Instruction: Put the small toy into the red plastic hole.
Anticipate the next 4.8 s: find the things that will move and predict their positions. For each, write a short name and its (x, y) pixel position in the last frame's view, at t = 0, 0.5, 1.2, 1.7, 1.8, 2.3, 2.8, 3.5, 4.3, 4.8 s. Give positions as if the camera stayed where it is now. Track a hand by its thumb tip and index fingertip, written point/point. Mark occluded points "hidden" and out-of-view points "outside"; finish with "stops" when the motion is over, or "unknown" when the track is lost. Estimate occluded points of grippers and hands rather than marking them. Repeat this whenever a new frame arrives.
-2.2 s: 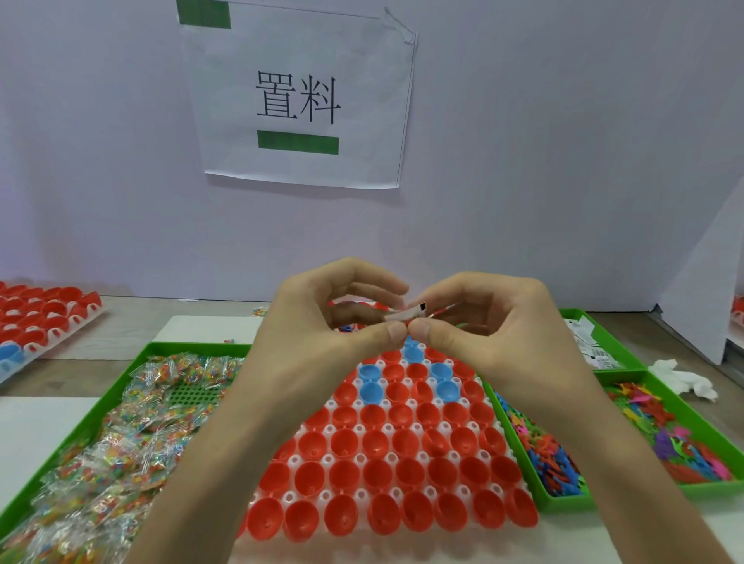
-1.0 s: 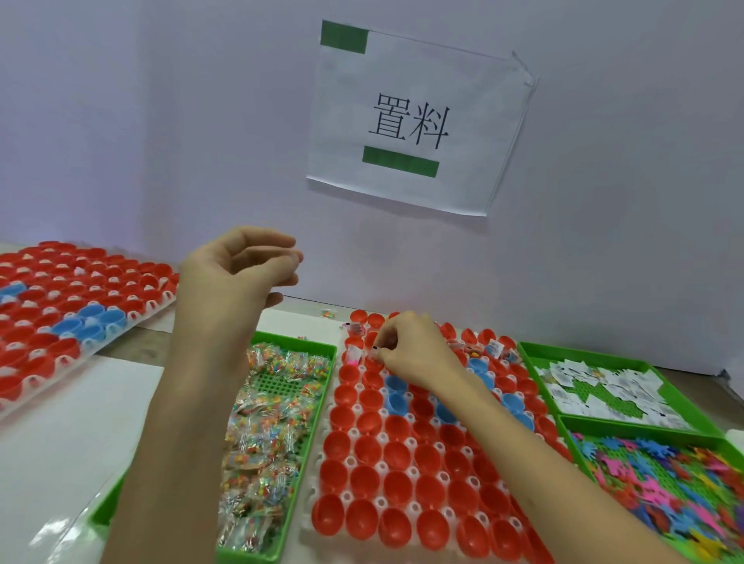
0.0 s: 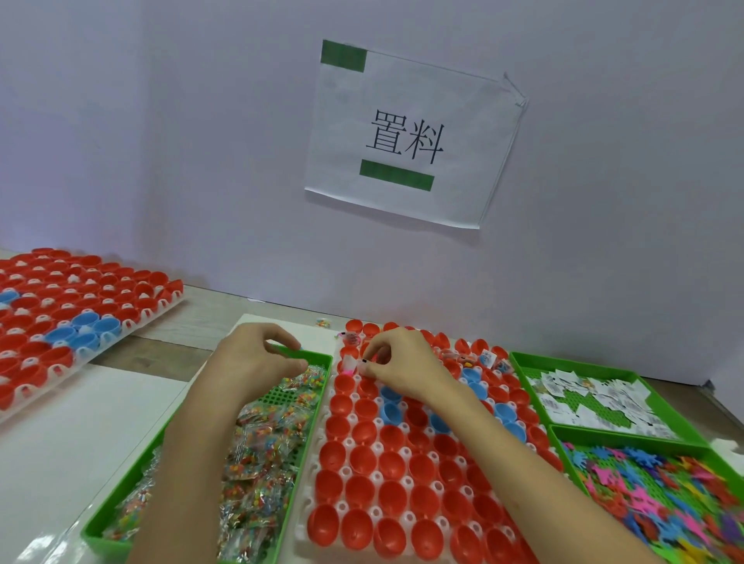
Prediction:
clear packet of colorful pieces: hidden hidden (320, 326) (422, 322) (448, 328) (542, 354) (575, 349) (558, 333) (551, 326) (551, 345)
small white paper slip: hidden hidden hidden (614, 360) (613, 342) (579, 368) (584, 372) (563, 351) (556, 344) (557, 362)
left hand: (308, 362)/(303, 348) (306, 401)/(308, 393) (317, 328)/(326, 331) (422, 321)/(434, 328) (445, 328)/(458, 337) (533, 346)/(544, 348) (569, 349)/(588, 348) (563, 351)/(571, 349) (556, 345)/(569, 342) (547, 358)/(568, 365)
right hand: (356, 363)/(360, 360) (529, 342)/(520, 336) (583, 410)/(575, 401) (627, 349)/(624, 340) (625, 330)/(633, 311) (568, 356)/(580, 323) (583, 360)/(594, 331) (606, 464)/(603, 457) (616, 457)/(603, 443) (626, 388)/(608, 373)

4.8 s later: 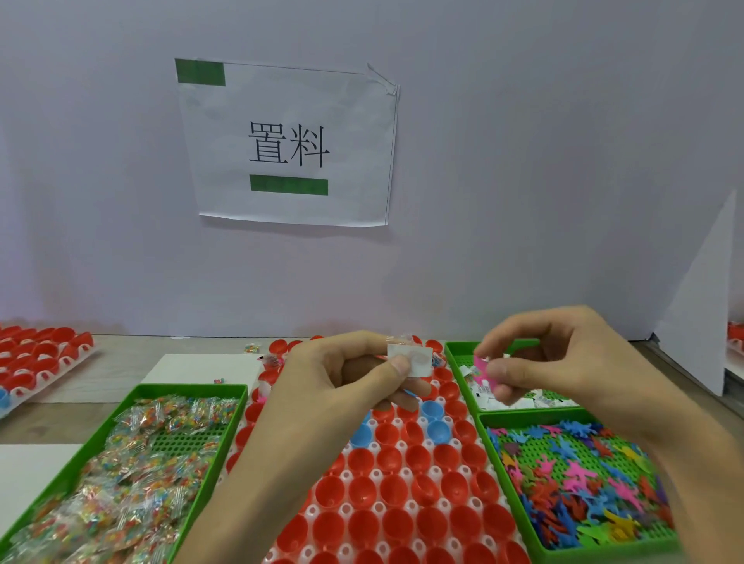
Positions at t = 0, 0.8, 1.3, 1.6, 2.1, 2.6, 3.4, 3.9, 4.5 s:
small white paper slip: (412, 359) (406, 351) (400, 350) (406, 356) (384, 333) (380, 359) (293, 352) hidden hidden
small pink plastic toy: (484, 372) (414, 345) (407, 356) (413, 353) (390, 336) (370, 353) (287, 347) (302, 390) hidden
left hand: (402, 357)/(421, 361) (411, 351)/(430, 337) (403, 356)/(432, 340) (404, 326)/(439, 338) (397, 342)/(412, 330) (381, 346)/(378, 345) (272, 337)/(273, 319) (230, 407)/(228, 409) (219, 436)/(228, 414)
right hand: (488, 373)/(477, 359) (427, 354)/(418, 335) (421, 365)/(419, 343) (420, 359)/(425, 335) (405, 333)/(402, 321) (387, 349)/(390, 343) (297, 338)/(296, 338) (307, 383)/(303, 386) (307, 389)/(302, 379)

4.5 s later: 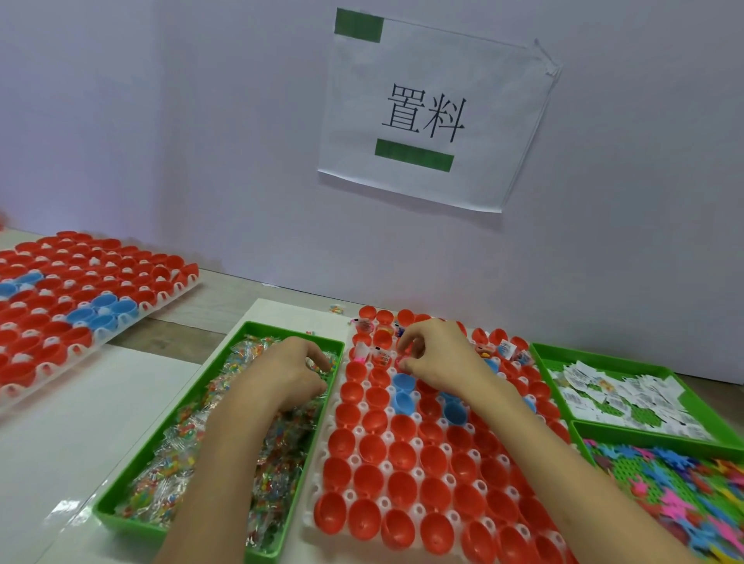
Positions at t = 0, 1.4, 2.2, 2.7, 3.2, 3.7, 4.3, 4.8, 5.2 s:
clear packet of colorful pieces: hidden (314, 343) (511, 332) (525, 341) (547, 334) (586, 350) (582, 344) (572, 338) (568, 337)
small white paper slip: hidden hidden (601, 320) (639, 379) (584, 344) (580, 369) (578, 363) stops
left hand: (325, 384)/(331, 366) (304, 332)/(321, 340) (516, 311)/(502, 314) (528, 322)/(526, 332) (561, 342)/(558, 328) (596, 365)/(591, 348) (574, 356)/(592, 342) (572, 347)/(595, 331) (576, 346)/(594, 326)
right hand: (400, 359)/(395, 348) (576, 396)/(576, 401) (601, 314)/(618, 320) (630, 373)/(645, 389) (591, 346)/(598, 369) (583, 356)/(572, 377) (592, 455)/(607, 460) (614, 412)/(602, 397) (595, 357)/(598, 355)

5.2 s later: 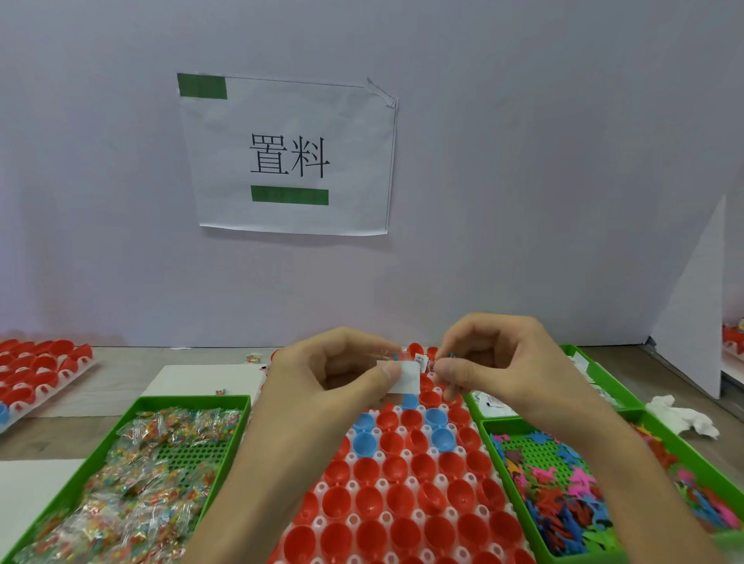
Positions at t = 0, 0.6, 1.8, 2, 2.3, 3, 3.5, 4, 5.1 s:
clear packet of colorful pieces: (393, 357) hidden hidden hidden hidden hidden hidden (373, 329) hidden
small white paper slip: (401, 377) (392, 362) (395, 343) (403, 337) (393, 343) (388, 340) (391, 335) hidden (337, 398)
small light blue plastic toy: hidden (405, 354) (389, 338) (396, 327) (394, 343) (390, 335) (395, 327) (383, 340) (332, 397)
left hand: (406, 363)/(409, 342) (395, 351)/(393, 342) (391, 346)/(400, 336) (399, 341)/(402, 325) (384, 341)/(385, 320) (378, 335)/(386, 318) (375, 333)/(392, 317) (375, 346)/(373, 332) (214, 433)/(211, 407)
right hand: (435, 367)/(439, 364) (411, 360)/(414, 340) (392, 338)/(405, 333) (405, 333)/(412, 328) (403, 337)/(402, 333) (406, 343)/(403, 325) (414, 326)/(412, 315) (385, 346)/(379, 323) (331, 391)/(329, 392)

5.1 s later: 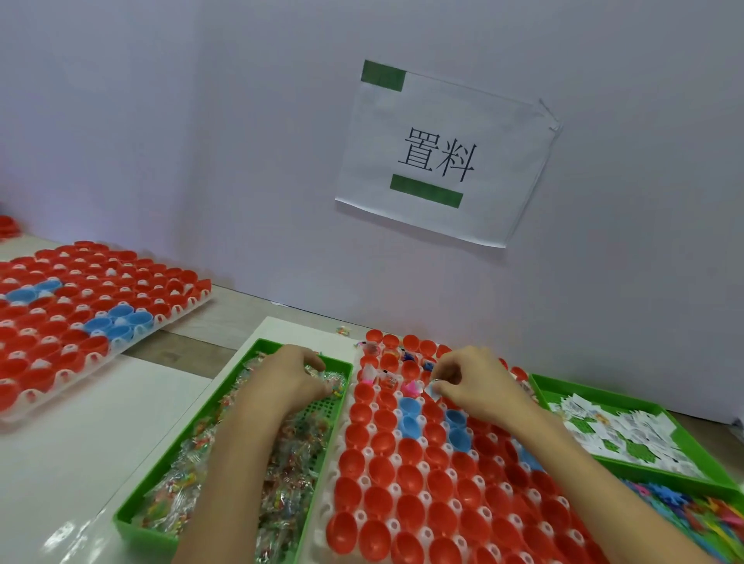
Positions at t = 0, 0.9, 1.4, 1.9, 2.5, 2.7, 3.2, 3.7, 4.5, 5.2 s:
clear packet of colorful pieces: hidden hidden (333, 383) (327, 356) (410, 354) (452, 352) (619, 347) (650, 365) (650, 368) (648, 377)
small white paper slip: hidden hidden hidden hidden (619, 408) (611, 399) (684, 369) (666, 389) (637, 350) (635, 358)
left hand: (333, 389)/(326, 365) (333, 381)/(317, 364) (332, 385)/(327, 388) (318, 356)/(318, 363) (327, 335)/(326, 330) (354, 313)/(356, 299) (646, 372)/(612, 353) (666, 383)/(642, 350) (656, 368)/(636, 335) (650, 378)/(632, 344)
right hand: (429, 382)/(426, 382) (464, 375)/(457, 372) (567, 429)/(569, 427) (583, 416)/(574, 427) (608, 400)/(619, 407) (615, 391)/(619, 398) (696, 369)/(692, 360) (661, 370)/(669, 365) (633, 468)/(645, 462) (596, 479)/(593, 480)

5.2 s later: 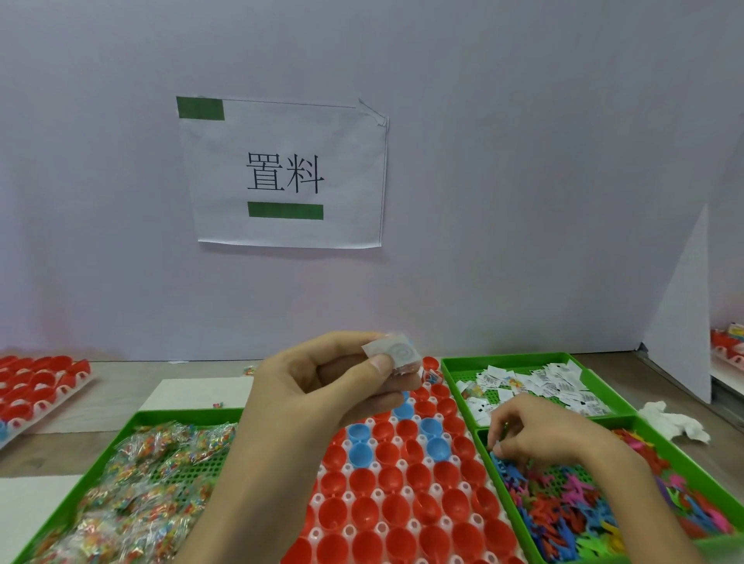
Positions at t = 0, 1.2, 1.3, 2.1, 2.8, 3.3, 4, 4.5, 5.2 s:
small white paper slip: (393, 351) (391, 357) (392, 359) (406, 369) (367, 370) (354, 402) (356, 412) stops
small blue plastic toy: hidden (457, 345) (446, 345) (411, 372) (371, 372) (356, 401) (357, 410) stops
left hand: (394, 371)/(402, 334) (392, 365)/(403, 352) (389, 366)/(399, 348) (414, 385)/(427, 358) (356, 374)/(355, 377) (225, 442)/(216, 433) (214, 446)/(213, 430) (222, 436)/(218, 439) (216, 424)/(212, 436)
right hand: (498, 451)/(494, 453) (461, 360)/(444, 338) (456, 356)/(437, 334) (407, 378)/(412, 354) (373, 371)/(376, 371) (354, 395)/(350, 396) (349, 413)/(351, 407) (457, 366)/(453, 370) (519, 404)/(520, 406)

